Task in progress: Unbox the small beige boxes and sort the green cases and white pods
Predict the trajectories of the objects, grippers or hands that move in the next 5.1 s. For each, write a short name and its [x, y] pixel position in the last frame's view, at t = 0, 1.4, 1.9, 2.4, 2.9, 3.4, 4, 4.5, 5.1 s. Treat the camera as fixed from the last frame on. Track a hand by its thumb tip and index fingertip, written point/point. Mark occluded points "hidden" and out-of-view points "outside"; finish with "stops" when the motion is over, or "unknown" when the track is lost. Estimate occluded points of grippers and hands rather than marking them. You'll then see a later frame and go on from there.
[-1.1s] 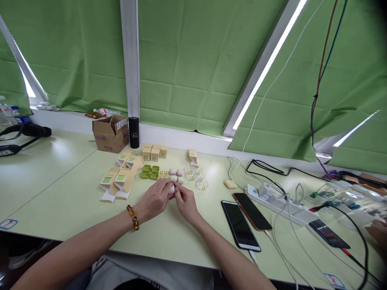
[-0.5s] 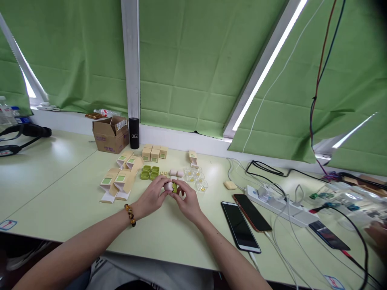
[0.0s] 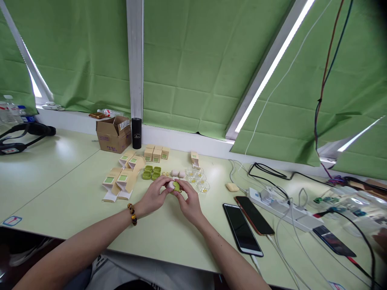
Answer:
white pod: [171, 185] [164, 177] [172, 194] [172, 197] [171, 195] [183, 186] [183, 187] [182, 189] hidden
green case base: [177, 186] [186, 180] [187, 180] [172, 186] [156, 173] [158, 174] [159, 174] [165, 177] [175, 190]
left hand: [172, 187]/[175, 182] [164, 176]/[164, 170] [172, 199]/[175, 193] [174, 194]/[175, 179] [161, 177]/[156, 165] [162, 178]/[158, 167] [163, 178]/[160, 168] [162, 172]/[164, 179] [173, 183]/[179, 188]
right hand: [176, 191]/[174, 180] [189, 182]/[190, 175] [187, 184]/[192, 176] [175, 191]/[178, 183] [174, 196]/[172, 192] [186, 189]/[184, 185] [186, 193]/[184, 185] [180, 191]/[179, 182] [174, 195]/[177, 182]

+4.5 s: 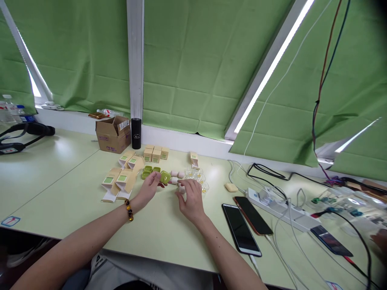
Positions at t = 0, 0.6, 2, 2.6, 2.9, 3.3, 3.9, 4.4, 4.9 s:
green case base: [164, 177] [174, 190] [175, 189] [173, 188] [171, 187] [172, 193] [172, 192] stops
left hand: [161, 173]/[163, 179] [173, 183]/[179, 188] [173, 190]/[172, 191] [173, 192]/[176, 178] [173, 195]/[173, 181] [175, 199]/[174, 187] [172, 195]/[174, 187] stops
right hand: [179, 191]/[178, 182] [173, 195]/[176, 183] [173, 194]/[175, 181] [176, 195]/[176, 182] [180, 193]/[177, 186] [179, 191]/[173, 192] stops

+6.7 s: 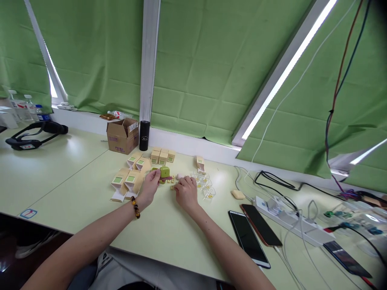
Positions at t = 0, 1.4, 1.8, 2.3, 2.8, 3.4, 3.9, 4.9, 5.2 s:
green case base: [164, 172] [162, 187] [162, 187] hidden hidden hidden hidden [161, 186] [161, 186]
left hand: [161, 168]/[163, 174] [161, 188]/[160, 193] [161, 189]/[160, 192] [169, 187]/[170, 185] [172, 191]/[176, 187] [171, 191]/[175, 188] [168, 184]/[172, 181] [170, 161]/[171, 151] [174, 162]/[174, 156]
right hand: [178, 186]/[175, 189] [193, 195]/[190, 192] [193, 196]/[190, 189] [185, 198]/[186, 185] [189, 197]/[187, 186] [189, 195]/[188, 185] [192, 194]/[190, 192] [177, 209]/[175, 206] [177, 210]/[174, 206]

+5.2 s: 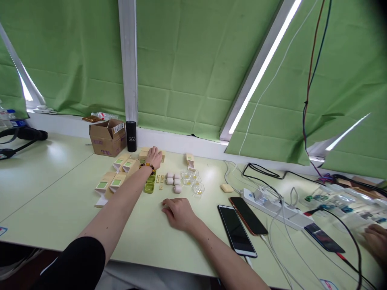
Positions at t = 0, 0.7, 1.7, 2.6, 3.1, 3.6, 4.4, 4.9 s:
small beige box with green label: [161, 156] [167, 154] [165, 189] [164, 192] stops
left hand: [163, 161]/[163, 155] [164, 152]/[159, 147] [153, 185]/[153, 181] [164, 197]/[165, 184] [160, 196]/[162, 183] [160, 198]/[168, 190] [161, 200]/[168, 190] [161, 199]/[166, 186]
right hand: [167, 210]/[164, 206] [168, 207]/[164, 203] [167, 199]/[174, 181] [167, 203]/[175, 189] [173, 201]/[179, 186] [169, 203]/[174, 185] [170, 199]/[175, 183] [183, 192]/[183, 182]

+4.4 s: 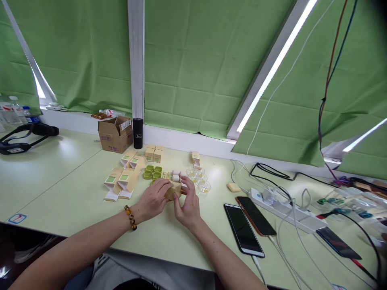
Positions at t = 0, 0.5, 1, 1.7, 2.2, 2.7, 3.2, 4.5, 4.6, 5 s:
small beige box with green label: [173, 191] [172, 189] [174, 186] [171, 181] [172, 181] [170, 185] [169, 182] [162, 170] [162, 170] [169, 181]
green case with clear lid: hidden hidden [172, 184] [169, 182] [170, 182] [173, 184] [177, 186] [170, 199] stops
left hand: [167, 196]/[175, 186] [168, 195]/[172, 182] [167, 193]/[174, 178] [165, 188]/[168, 171] [164, 187]/[171, 173] [163, 191]/[178, 184] [158, 187]/[176, 180] [156, 175]/[153, 161] [155, 173]/[153, 162] [160, 177]/[167, 169]
right hand: [176, 195]/[182, 180] [190, 189]/[191, 179] [194, 185]/[189, 179] [181, 193]/[177, 192] [186, 195]/[179, 189] [179, 189]/[178, 190] [181, 184]/[182, 186] [174, 195]/[173, 195] [174, 194]/[173, 193] [178, 189]/[173, 184]

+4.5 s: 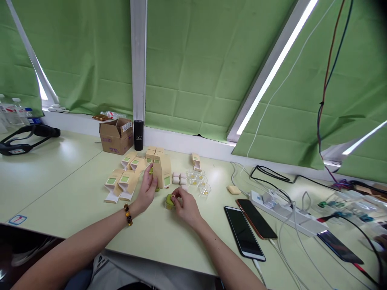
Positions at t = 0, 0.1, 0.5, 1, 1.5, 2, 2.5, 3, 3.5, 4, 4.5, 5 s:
small beige box with green label: [162, 172] [162, 172] [169, 183] [180, 180] [177, 181] [176, 183] [176, 184] [175, 185] [175, 184] [182, 185] [169, 200] [171, 200]
left hand: [157, 176]/[153, 163] [155, 175]/[154, 164] [160, 179]/[167, 171] [165, 186]/[168, 175] [170, 192]/[170, 178] [169, 192]/[170, 179] [167, 200]/[172, 179] [170, 193]/[173, 179] [172, 195]/[171, 179] [170, 193]/[168, 176] [168, 194]/[168, 189] [163, 192]/[166, 193]
right hand: [174, 197]/[173, 197] [174, 196]/[173, 195] [178, 191]/[174, 186] [184, 186]/[180, 183] [178, 189]/[179, 183] [176, 190]/[178, 184] [180, 186]/[177, 184] [180, 187]/[178, 183] [181, 188]/[176, 184] [183, 184]/[184, 181] [177, 200]/[175, 194] [182, 195]/[181, 187]

